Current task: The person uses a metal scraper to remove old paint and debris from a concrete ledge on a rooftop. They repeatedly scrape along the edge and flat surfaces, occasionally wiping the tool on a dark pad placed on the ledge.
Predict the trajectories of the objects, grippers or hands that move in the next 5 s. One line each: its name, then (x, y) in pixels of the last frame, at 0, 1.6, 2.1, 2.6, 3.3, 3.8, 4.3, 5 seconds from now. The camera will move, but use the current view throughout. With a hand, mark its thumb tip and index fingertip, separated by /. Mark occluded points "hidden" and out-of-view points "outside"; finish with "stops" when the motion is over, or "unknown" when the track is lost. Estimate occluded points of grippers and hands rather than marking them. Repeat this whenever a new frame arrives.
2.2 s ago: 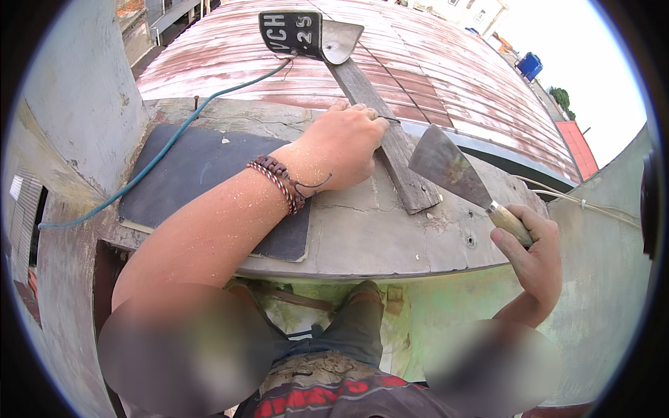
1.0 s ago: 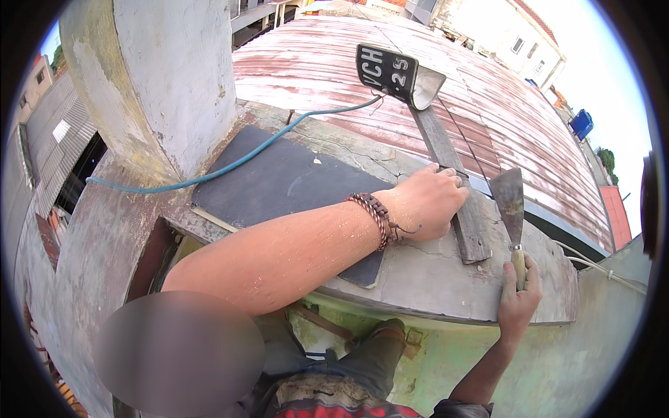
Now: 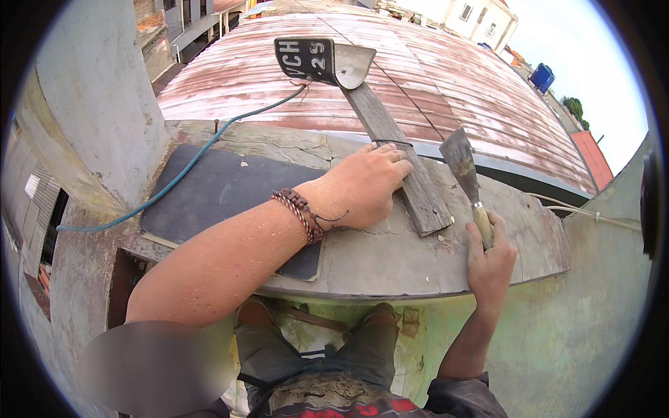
metal scraper with wooden handle: (468, 184) hidden hidden hidden (470, 181) (390, 205) (365, 248) (340, 210)
dark gray sandpaper sheet: (230, 199) (230, 199) (230, 199) (230, 199) (230, 199) (263, 217) stops
left hand: (392, 187)/(403, 167) (344, 166)/(326, 125) (348, 199)/(336, 155) (347, 208)/(337, 179) (366, 254)/(352, 230) (274, 214)/(278, 181) (271, 214)/(275, 176) (256, 201)/(240, 189)

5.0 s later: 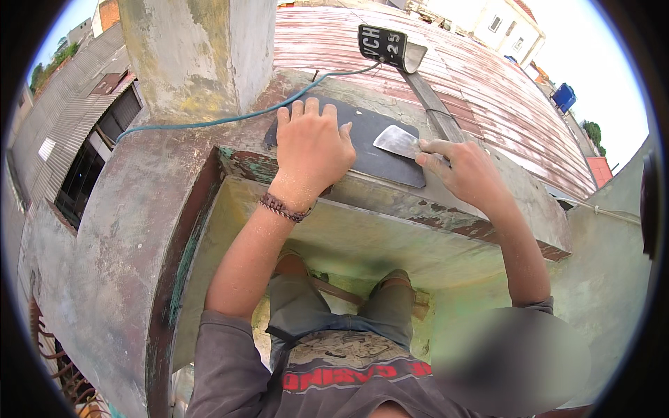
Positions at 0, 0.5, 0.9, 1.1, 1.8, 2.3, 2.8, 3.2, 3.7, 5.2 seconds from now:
metal scraper with wooden handle: (410, 147) (431, 183) (422, 153) (405, 163) (387, 139) (382, 144) (383, 143) (367, 175) (368, 172) (391, 169)
dark gray sandpaper sheet: (358, 141) (366, 150) (375, 154) (369, 138) stops
left hand: (348, 132)/(332, 124) (379, 191)/(354, 163) (351, 155)/(342, 132) (357, 148)/(340, 141) (336, 132)/(336, 117) (333, 131)/(334, 118) (331, 131)/(335, 120) (330, 134)/(335, 122) (330, 134)/(335, 121) (334, 130)/(335, 119)
right hand: (422, 159)/(426, 150) (442, 197)/(446, 183) (434, 168)/(438, 153) (417, 174)/(426, 164) (395, 149)/(402, 142) (393, 156)/(399, 144) (388, 158)/(393, 146) (385, 186)/(394, 168) (384, 178)/(393, 167) (403, 194)/(410, 174)

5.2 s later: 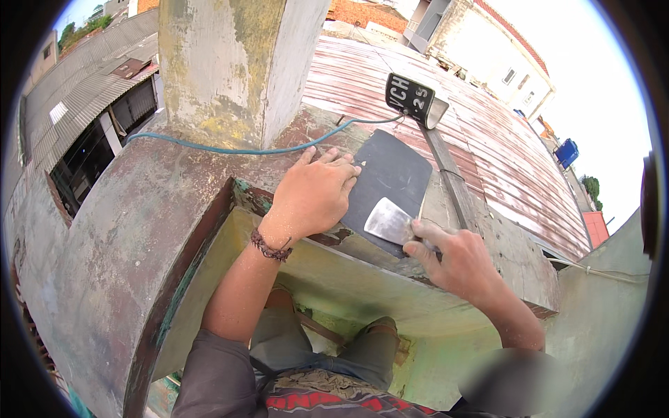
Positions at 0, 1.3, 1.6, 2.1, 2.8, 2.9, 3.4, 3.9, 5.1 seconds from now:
metal scraper with wooden handle: (401, 227) (390, 254) (415, 232) (433, 226) (411, 234) (403, 241) (403, 246) (398, 253) (429, 215)
left hand: (351, 179)/(354, 167) (343, 182)/(345, 173) (345, 178)/(346, 167) (342, 175)/(343, 165) (341, 176)/(344, 165) (342, 176)/(343, 164) (340, 176)/(342, 164) (347, 182)/(343, 165) (356, 195)/(345, 168)
right hand: (410, 253)/(419, 234) (418, 247)/(425, 230) (422, 249)/(427, 234) (445, 240)/(433, 237) (421, 238)/(415, 222) (418, 244)/(412, 226) (423, 242)/(415, 229) (410, 260)/(403, 245) (432, 231)/(430, 226)

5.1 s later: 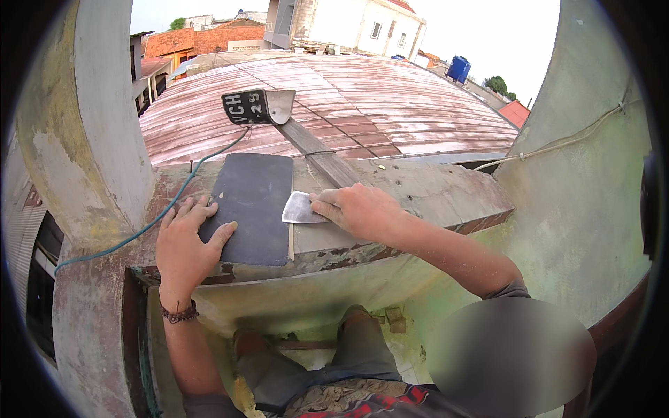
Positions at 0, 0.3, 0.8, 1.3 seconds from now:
metal scraper with wooden handle: (308, 209) (306, 225) (306, 224) (308, 212)

